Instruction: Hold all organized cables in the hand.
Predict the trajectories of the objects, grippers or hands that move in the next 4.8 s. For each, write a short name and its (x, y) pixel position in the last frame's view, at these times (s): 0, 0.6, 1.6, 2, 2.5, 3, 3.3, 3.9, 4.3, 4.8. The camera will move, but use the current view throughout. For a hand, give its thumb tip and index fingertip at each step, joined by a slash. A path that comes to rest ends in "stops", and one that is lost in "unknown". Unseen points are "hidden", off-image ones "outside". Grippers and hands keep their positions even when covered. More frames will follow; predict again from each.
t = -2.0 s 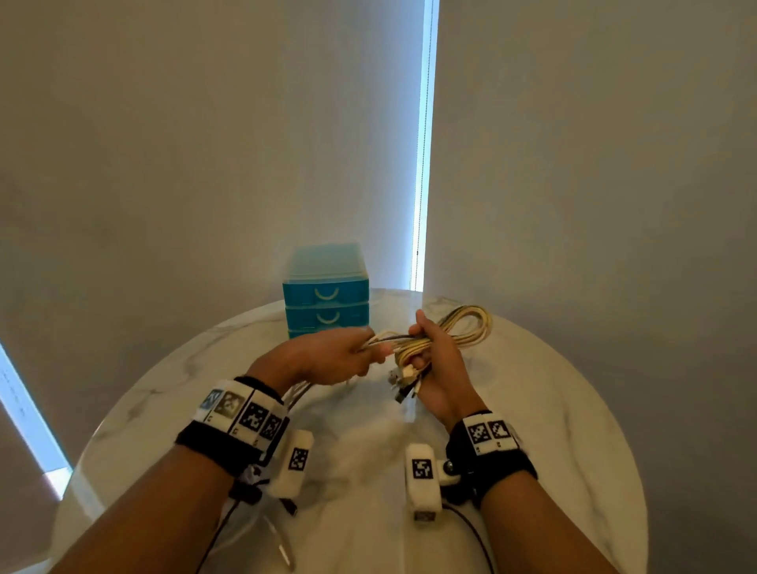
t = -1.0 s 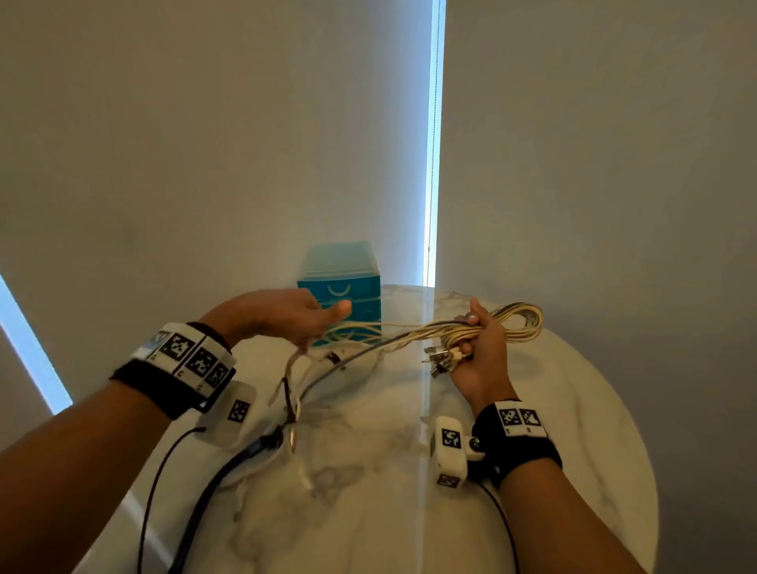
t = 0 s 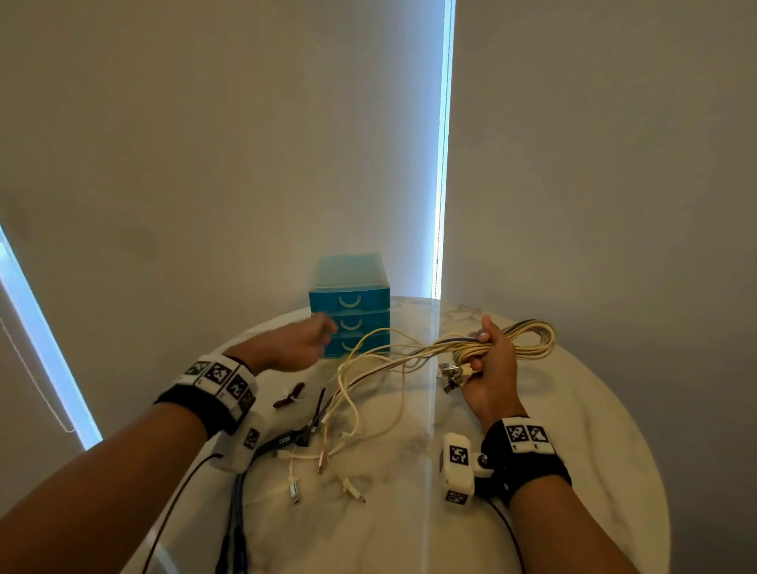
bundle of white and dark cables: (471, 347) (474, 342) (469, 340) (477, 350) (486, 348) (478, 340) (408, 366) (377, 366) (381, 367) (394, 381)
left hand: (329, 343)/(333, 336) (432, 314)/(425, 358) (419, 333)/(420, 333) (445, 353)/(410, 398) (373, 364)/(379, 385) (395, 371)/(358, 384) (413, 343)/(399, 343) (357, 334)/(357, 335) (386, 333)/(372, 331) (415, 352)/(405, 322)
right hand: (483, 319)/(483, 341) (480, 307)/(468, 334) (472, 303)/(459, 330) (474, 309)/(474, 342) (455, 324)/(470, 331) (445, 308)/(451, 340) (421, 305)/(382, 357) (383, 334)/(377, 374) (346, 374)/(354, 381) (374, 390)/(384, 391)

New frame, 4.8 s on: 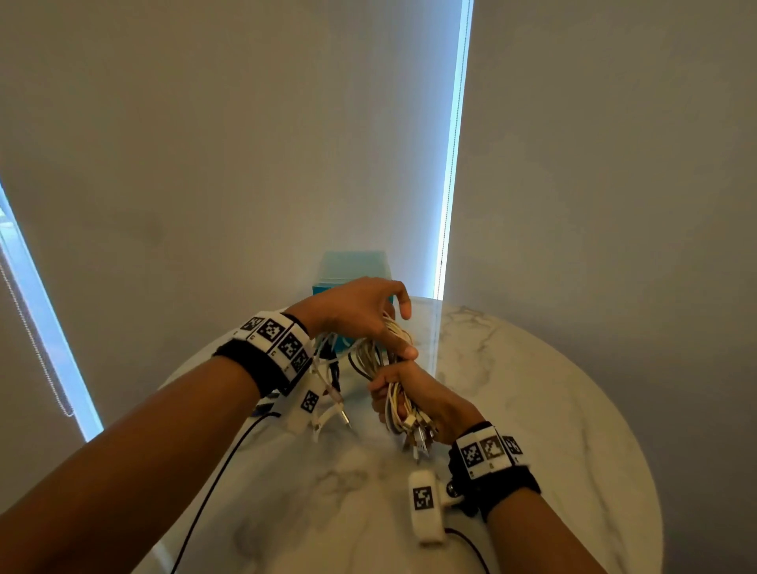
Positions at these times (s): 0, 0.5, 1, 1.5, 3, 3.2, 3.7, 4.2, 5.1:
bundle of white and dark cables: (394, 379) (400, 369) (399, 355) (404, 369) (420, 365) (423, 368) (414, 384) (424, 368) (408, 378)
left hand: (416, 350)/(408, 320) (408, 324)/(394, 316) (414, 310)/(398, 310) (366, 320)/(344, 336) (371, 328)/(359, 347) (369, 357)/(351, 346) (462, 340)/(454, 350) (421, 340)/(386, 378) (383, 317)/(380, 347)
right hand: (374, 387)/(383, 388) (376, 373)/(376, 378) (378, 354)/(374, 345) (384, 362)/(397, 378) (403, 376)/(413, 381) (408, 382)/(416, 385) (405, 382)/(401, 386) (410, 376)/(411, 383) (395, 339)/(398, 383)

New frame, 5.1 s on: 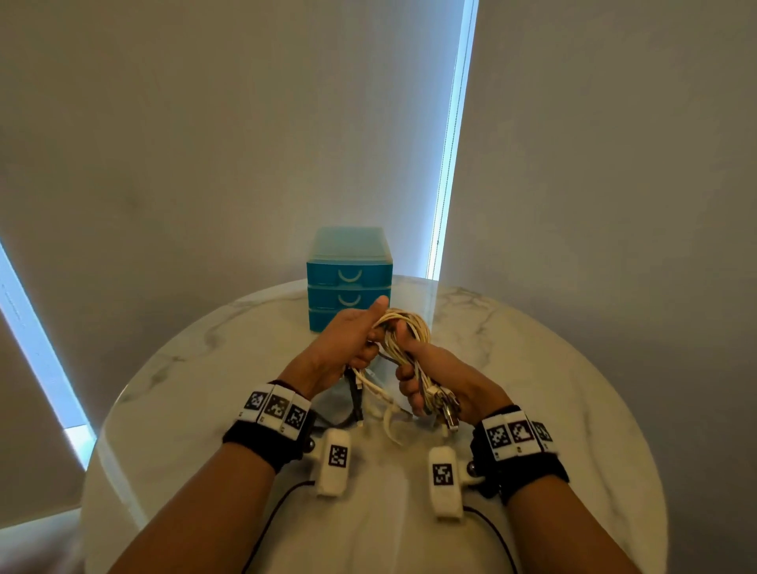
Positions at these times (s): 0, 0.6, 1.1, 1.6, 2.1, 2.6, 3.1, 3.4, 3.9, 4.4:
bundle of white and dark cables: (410, 360) (409, 352) (410, 348) (426, 341) (454, 333) (427, 338) (432, 336) (441, 337) (444, 335) (449, 331)
left hand: (385, 295)/(381, 327) (381, 299)/(378, 344) (393, 310)/(396, 365) (402, 311)/(404, 357) (396, 312)/(396, 329) (380, 284)/(381, 260) (373, 279)/(369, 262) (398, 320)/(393, 320) (415, 293)/(406, 286) (462, 296)/(459, 259)
right hand: (397, 319)/(399, 365) (413, 304)/(383, 356) (387, 314)/(379, 342) (403, 307)/(392, 316) (445, 299)/(430, 300) (409, 308)/(397, 314) (413, 310)/(398, 315) (426, 303)/(409, 310) (422, 310)/(414, 325) (439, 327)/(434, 338)

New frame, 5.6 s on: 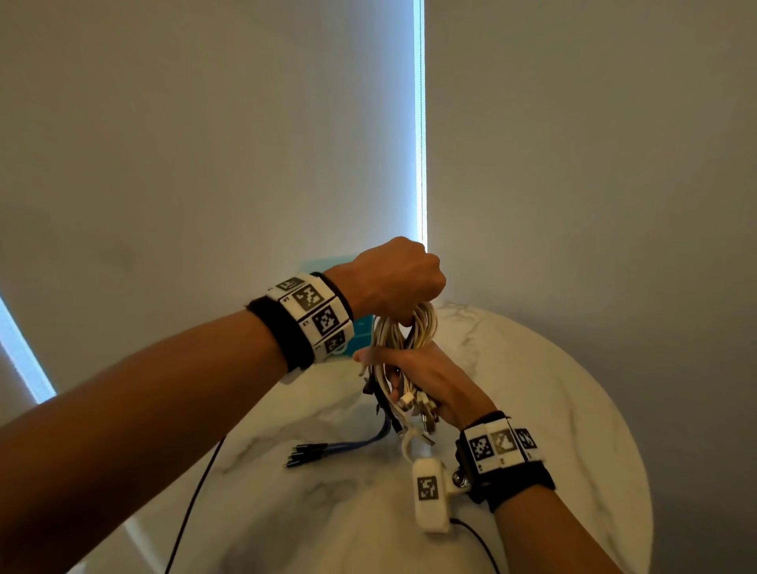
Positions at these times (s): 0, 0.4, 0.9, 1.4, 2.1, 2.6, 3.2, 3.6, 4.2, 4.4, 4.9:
bundle of white and dark cables: (402, 355) (407, 346) (427, 332) (441, 343) (435, 350) (445, 349) (387, 378) (399, 376) (397, 374) (392, 376) (393, 365)
left hand: (417, 314)/(411, 294) (411, 295)/(422, 295) (445, 316)/(473, 276) (409, 373)/(401, 381) (396, 376)/(396, 369) (386, 344)/(374, 380) (364, 328)/(364, 365) (357, 334)/(368, 348) (372, 357)/(367, 349) (359, 357)/(357, 350) (381, 326)/(379, 319)
right hand: (365, 353)/(373, 362) (375, 349)/(384, 358) (398, 332)/(393, 350) (417, 317)/(399, 340) (423, 330)/(408, 330) (433, 322)/(425, 343) (349, 357)/(363, 387) (369, 357)/(374, 377) (374, 356)/(381, 383) (360, 373)/(367, 387) (356, 362)/(358, 356)

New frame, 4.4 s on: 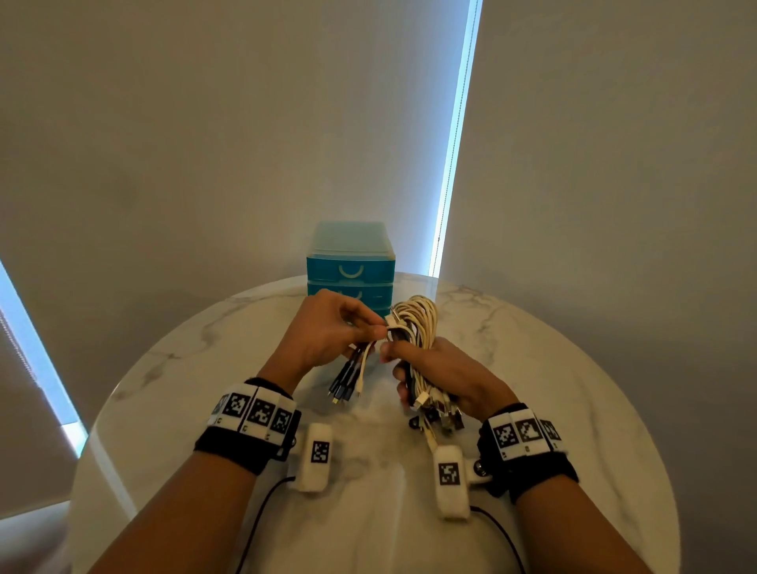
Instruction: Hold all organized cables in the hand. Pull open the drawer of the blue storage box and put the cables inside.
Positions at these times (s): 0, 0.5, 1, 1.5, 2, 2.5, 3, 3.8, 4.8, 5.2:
bundle of white and dark cables: (416, 355) (419, 344) (405, 331) (415, 332) (436, 325) (419, 194) (337, 221) (342, 283) (352, 287) (349, 287)
blue plastic drawer with white handle: (351, 265) (351, 265) (359, 264) (365, 296) (353, 298) (349, 298) (353, 301) (355, 302) (364, 304) (363, 305)
left hand: (383, 331)/(381, 323) (414, 301)/(411, 293) (350, 294)/(348, 272) (362, 254)/(350, 295) (313, 276)/(337, 281) (303, 273)/(338, 280) (301, 277)/(333, 281) (315, 278)/(340, 279) (346, 250)/(339, 289) (354, 271)/(347, 293)
right hand: (384, 349)/(386, 364) (380, 336)/(379, 330) (387, 301)/(383, 307) (399, 306)/(381, 304) (417, 298)/(409, 303) (388, 179)/(377, 194) (306, 238)/(304, 234) (339, 297)/(313, 271) (372, 304)/(342, 262) (372, 304)/(350, 257)

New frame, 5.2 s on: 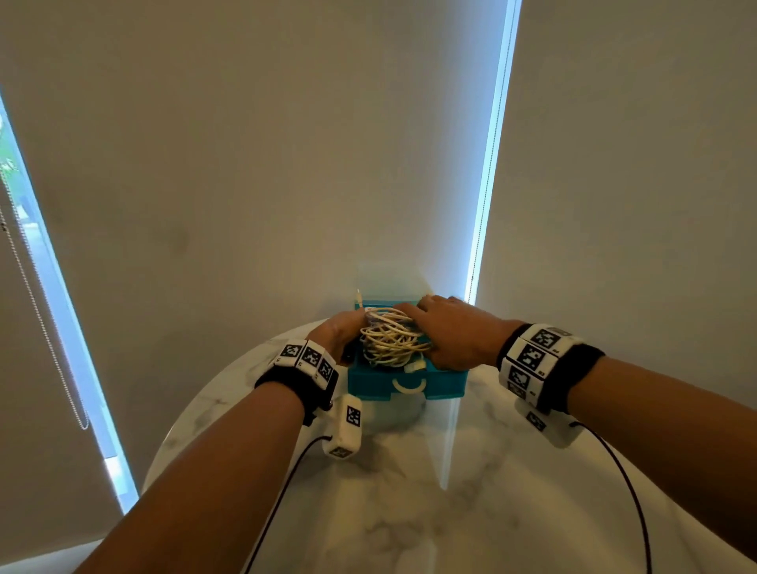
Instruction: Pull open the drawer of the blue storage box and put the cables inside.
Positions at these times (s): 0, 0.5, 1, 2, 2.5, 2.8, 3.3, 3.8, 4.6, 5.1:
bundle of white and dark cables: (393, 335) (392, 339) (394, 331) (395, 335) (399, 334) (399, 335) (399, 338) (401, 330) (407, 328) (396, 327)
blue plastic drawer with white handle: (406, 353) (405, 356) (410, 353) (411, 349) (417, 348) (415, 349) (417, 354) (418, 346) (417, 343) (406, 341)
left hand: (398, 319)/(388, 339) (371, 307)/(379, 336) (396, 324)/(388, 347) (401, 334)/(399, 337) (404, 334)/(406, 337) (406, 334)/(406, 339) (410, 326)/(402, 337) (389, 307)/(388, 334) (405, 306)/(397, 336) (398, 305)/(359, 324)
right hand: (417, 354)/(394, 305) (416, 359)/(390, 315) (399, 360)/(378, 310) (411, 344)/(412, 330) (409, 346)/(407, 321) (411, 345)/(412, 320) (412, 359)/(405, 309) (433, 321)/(429, 321) (426, 332)/(427, 316) (415, 327)/(437, 287)

